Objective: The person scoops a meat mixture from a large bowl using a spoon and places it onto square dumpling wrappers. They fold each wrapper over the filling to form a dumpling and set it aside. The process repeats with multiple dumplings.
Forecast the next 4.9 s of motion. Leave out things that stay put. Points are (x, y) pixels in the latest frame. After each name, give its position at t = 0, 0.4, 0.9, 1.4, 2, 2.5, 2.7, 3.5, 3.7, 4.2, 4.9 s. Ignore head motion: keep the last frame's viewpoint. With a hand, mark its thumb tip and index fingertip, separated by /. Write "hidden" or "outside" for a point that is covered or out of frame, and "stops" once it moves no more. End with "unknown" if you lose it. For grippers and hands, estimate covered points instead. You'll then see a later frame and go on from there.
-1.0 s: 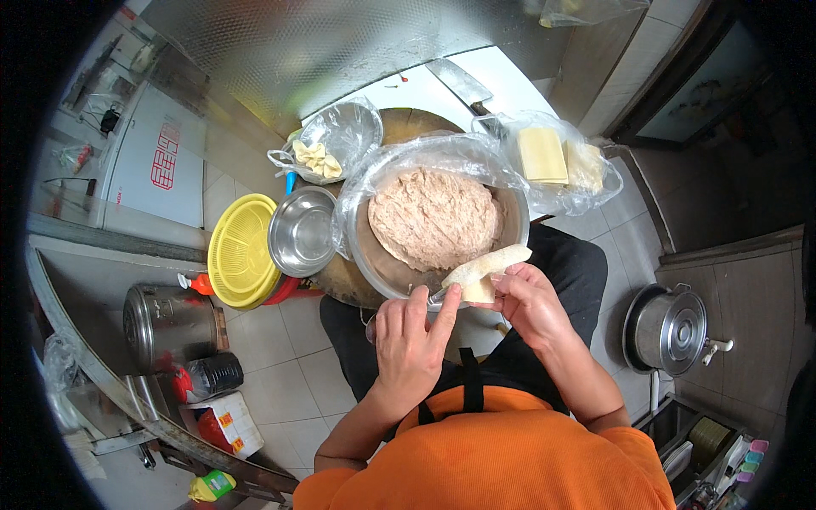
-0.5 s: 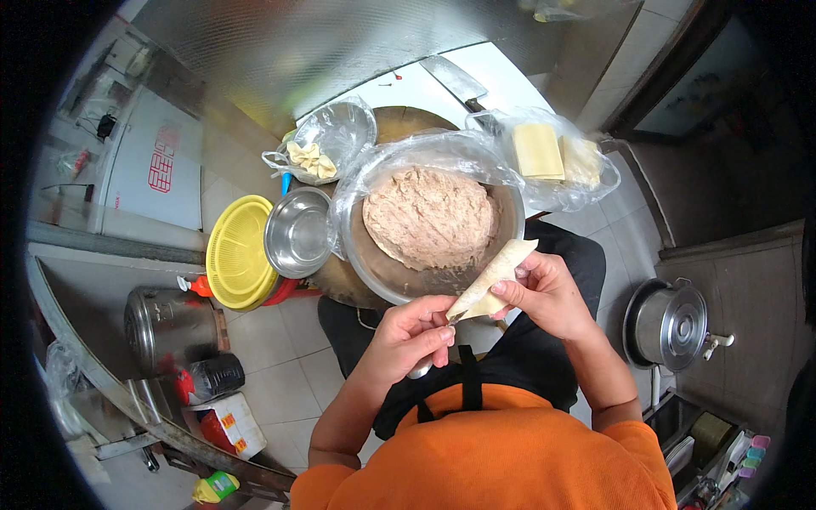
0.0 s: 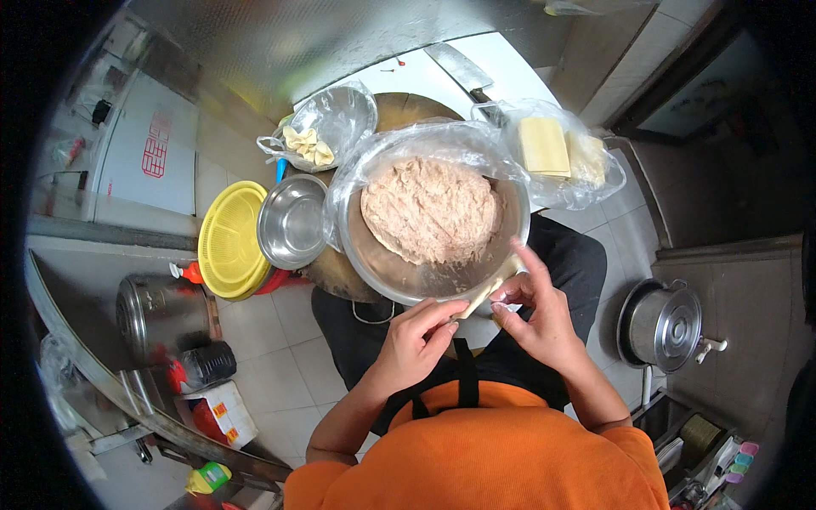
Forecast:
filled dumpling wrapper: (492, 286) (468, 324) (477, 297) (459, 293) (472, 291) (482, 267) (472, 260) (472, 254) hidden hidden hidden
metal spoon: (455, 317) (445, 337) (288, 240) (387, 288) (411, 292) (424, 285) (417, 279) (480, 270) (473, 265) (297, 116) (304, 228)
left hand: (453, 324)/(464, 302) (440, 347)/(454, 308) (276, 260)/(280, 245) (365, 307)/(362, 291) (392, 308)/(392, 293) (459, 295)/(458, 289) (442, 270)/(449, 271) (450, 270)/(462, 243) (439, 271)/(455, 250) (305, 130)/(296, 133) (320, 221)/(319, 217)
right hand: (492, 309)/(509, 244) (494, 327)/(485, 311) (479, 309)/(472, 302) (459, 281)/(451, 278) (473, 277)/(463, 275) (498, 263)/(488, 247) (494, 257)/(491, 250) (478, 266)/(473, 255) (472, 276)/(467, 263) (562, 244)/(560, 224) (539, 175)/(547, 169)

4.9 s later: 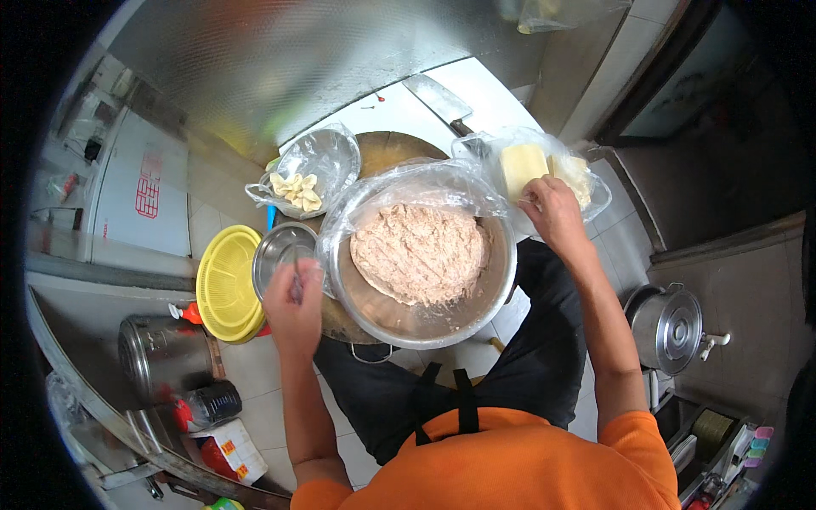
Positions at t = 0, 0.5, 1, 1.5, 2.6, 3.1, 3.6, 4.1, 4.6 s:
metal spoon: (297, 278) (351, 327) (369, 336) (419, 334) (409, 299) (345, 250) (386, 283) (412, 298) (443, 315)
square dumpling wrapper: (524, 167) (522, 165) (521, 165) (550, 215) (487, 372) (477, 334) (480, 332) (483, 335) (476, 319)
left hand: (312, 271)/(311, 266) (371, 328)/(372, 322) (395, 350)/(398, 339) (441, 358)/(449, 344) (403, 319)/(400, 294) (335, 278)/(337, 262) (367, 303)/(369, 295) (357, 279)/(359, 274) (418, 341)/(434, 316)
right hand: (524, 204)/(531, 197) (527, 184)/(535, 185) (534, 175)/(536, 177) (584, 222)/(556, 196) (505, 369)/(481, 351) (495, 316)/(477, 307) (499, 311)/(478, 300) (508, 310)/(486, 301) (501, 299)/(475, 289)

